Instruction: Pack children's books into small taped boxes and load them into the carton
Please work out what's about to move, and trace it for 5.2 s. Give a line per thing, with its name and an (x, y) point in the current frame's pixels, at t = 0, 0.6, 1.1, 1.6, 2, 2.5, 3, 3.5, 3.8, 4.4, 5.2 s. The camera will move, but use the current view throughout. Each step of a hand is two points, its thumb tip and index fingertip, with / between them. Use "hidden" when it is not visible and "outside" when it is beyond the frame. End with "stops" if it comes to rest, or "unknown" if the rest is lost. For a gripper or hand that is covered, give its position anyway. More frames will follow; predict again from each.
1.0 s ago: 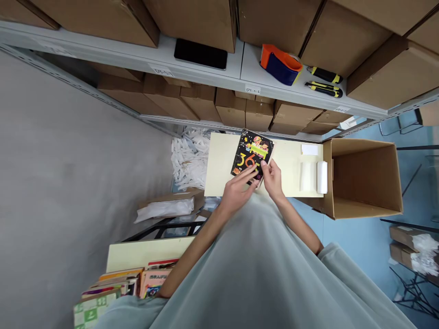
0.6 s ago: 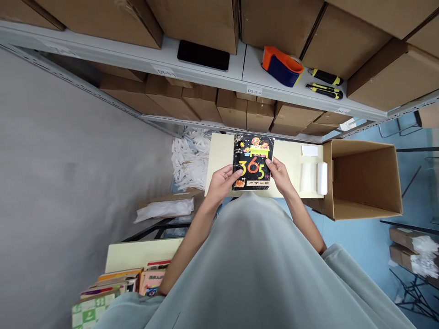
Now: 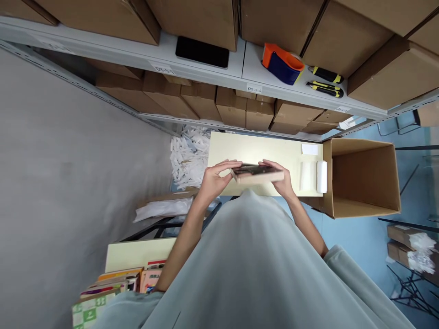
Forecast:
black 365 children's book: (257, 173) (243, 171) (227, 156) (221, 145) stops
white foam wrap roll: (322, 176) (322, 176) (322, 176) (322, 176) (322, 176) (321, 171) (287, 168) (264, 164) (292, 169) (317, 170) (321, 174)
left hand: (239, 170)/(241, 166) (219, 157)/(231, 166) (217, 164)/(212, 156) (211, 160)/(211, 157) (257, 175)/(256, 173) (305, 180)/(305, 176) (259, 174)/(259, 173) (228, 174)/(228, 170) (225, 173)/(226, 171) (226, 175)/(227, 173) (210, 156)/(210, 155)
right hand: (263, 173)/(260, 163) (260, 159)/(250, 173) (231, 160)/(238, 151) (238, 157)/(238, 155) (302, 171)/(302, 168) (317, 179)/(322, 173) (284, 176)/(292, 167) (264, 173)/(271, 165) (306, 169)/(309, 166) (313, 176)/(321, 172) (230, 151)/(229, 149)

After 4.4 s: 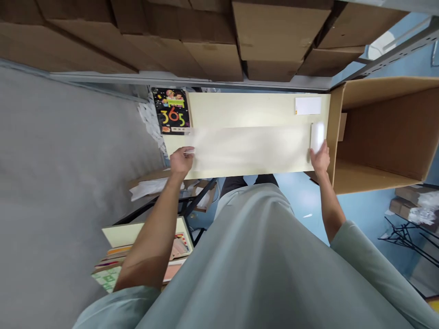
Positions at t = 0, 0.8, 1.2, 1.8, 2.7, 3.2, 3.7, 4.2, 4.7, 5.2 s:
black 365 children's book: (171, 111) (172, 112) (172, 102) (205, 148) (209, 149) (208, 150) (232, 142) (237, 148) stops
left hand: (193, 155)/(195, 151) (164, 129)/(164, 128) (159, 118)/(151, 110) (195, 159)/(197, 157) (190, 155)/(191, 154) (192, 158)/(193, 159) (239, 154)/(241, 157) (246, 150)/(251, 146) (249, 138)/(258, 131) outside
right hand: (312, 147)/(324, 140) (187, 121)/(188, 116) (184, 116)/(190, 114) (211, 146)/(220, 146) (221, 150)/(222, 148) (218, 159)/(222, 150) (233, 162)/(235, 167) (250, 161)/(251, 166) (266, 143)/(268, 140) outside

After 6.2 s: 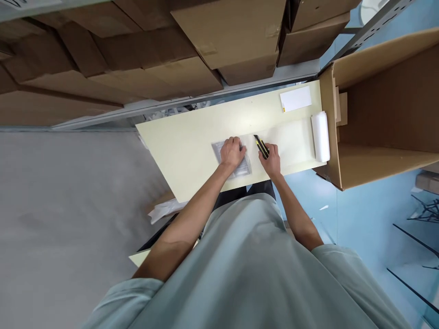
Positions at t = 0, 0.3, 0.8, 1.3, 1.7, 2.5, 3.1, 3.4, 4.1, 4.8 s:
black 365 children's book: (233, 158) (233, 158) (233, 158) (233, 158) (233, 158) (233, 158) (233, 158) (233, 158) (233, 157) (189, 169)
translucent foam wrap sheet: hidden hidden hidden hidden (230, 164) (230, 164) (230, 164) (230, 164) (233, 158) (178, 178)
yellow and black utility knife: (262, 147) (258, 150) (252, 145) (250, 148) (256, 165) (269, 184) outside outside outside outside
left hand: (243, 147)/(242, 146) (242, 147)/(242, 146) (241, 139)/(240, 144) (240, 138)/(240, 141) (241, 138)/(239, 141) (242, 149)/(245, 149) (200, 5)/(224, 4) (204, 128)/(212, 120) (231, 166)/(223, 167) (169, 190)/(177, 178)
right hand: (261, 151)/(263, 144) (256, 154)/(259, 144) (251, 152)/(252, 141) (252, 158)/(251, 145) (259, 178)/(257, 165) (267, 191)/(271, 179) outside outside (245, 163)/(248, 162) (213, 163)/(219, 170)

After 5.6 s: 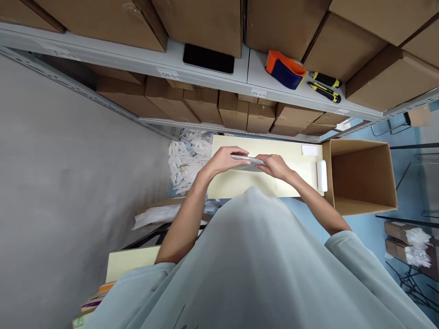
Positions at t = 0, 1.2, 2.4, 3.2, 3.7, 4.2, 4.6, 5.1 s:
black 365 children's book: (248, 162) (257, 155) (258, 158) (231, 160) (226, 151) stops
translucent foam wrap sheet: (248, 162) (258, 154) (258, 158) (231, 160) (226, 151) (231, 148) stops
left hand: (251, 162)/(248, 153) (260, 149)/(256, 141) (252, 158)/(254, 160) (223, 157)/(221, 159) (215, 149)/(217, 149) unknown
right hand: (256, 166)/(253, 164) (258, 158)/(254, 155) (260, 159)/(259, 166) (241, 168)/(244, 167) (234, 160)/(236, 160) (236, 161)/(236, 160) (223, 189)/(223, 187) (182, 321)/(185, 303)

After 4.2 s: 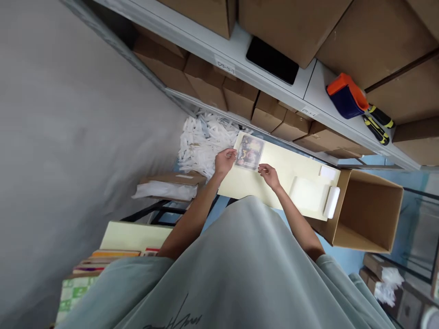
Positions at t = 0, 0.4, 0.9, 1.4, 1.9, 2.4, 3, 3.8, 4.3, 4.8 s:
small cardboard box: hidden outside outside outside outside outside (236, 218) (301, 185) (301, 187) (294, 178)
right hand: (258, 169)/(258, 167) (243, 199)/(241, 195) (176, 327)/(180, 305) outside outside outside (310, 234)/(312, 212) (323, 209)/(324, 207) (330, 216)/(328, 213) (338, 196)/(335, 192)

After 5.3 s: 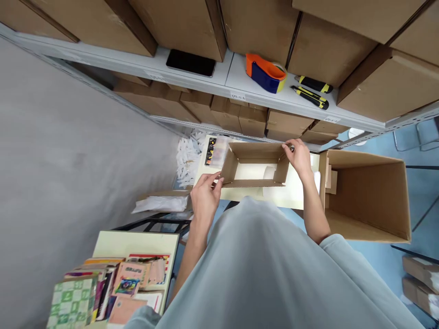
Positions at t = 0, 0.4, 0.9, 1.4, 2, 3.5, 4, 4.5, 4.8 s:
orange and blue tape dispenser: (265, 73) (265, 73) (265, 73) (265, 73) (265, 73) (265, 73) (265, 73) (259, 70) (258, 82)
left hand: (223, 178)/(224, 174) (238, 181)/(237, 174) (237, 166)/(233, 158) (244, 160)/(241, 156) (243, 159)/(240, 157) (248, 163)/(245, 165) (253, 137)/(252, 140) (254, 98)/(259, 96) (243, 125)/(244, 123)
right hand: (282, 143)/(283, 145) (274, 152)/(274, 156) (275, 166)/(278, 163) (281, 168)/(283, 166) (280, 166)/(281, 163) (272, 168)/(271, 172) (270, 139)/(269, 141) (265, 83)/(265, 72) (257, 97)/(262, 93)

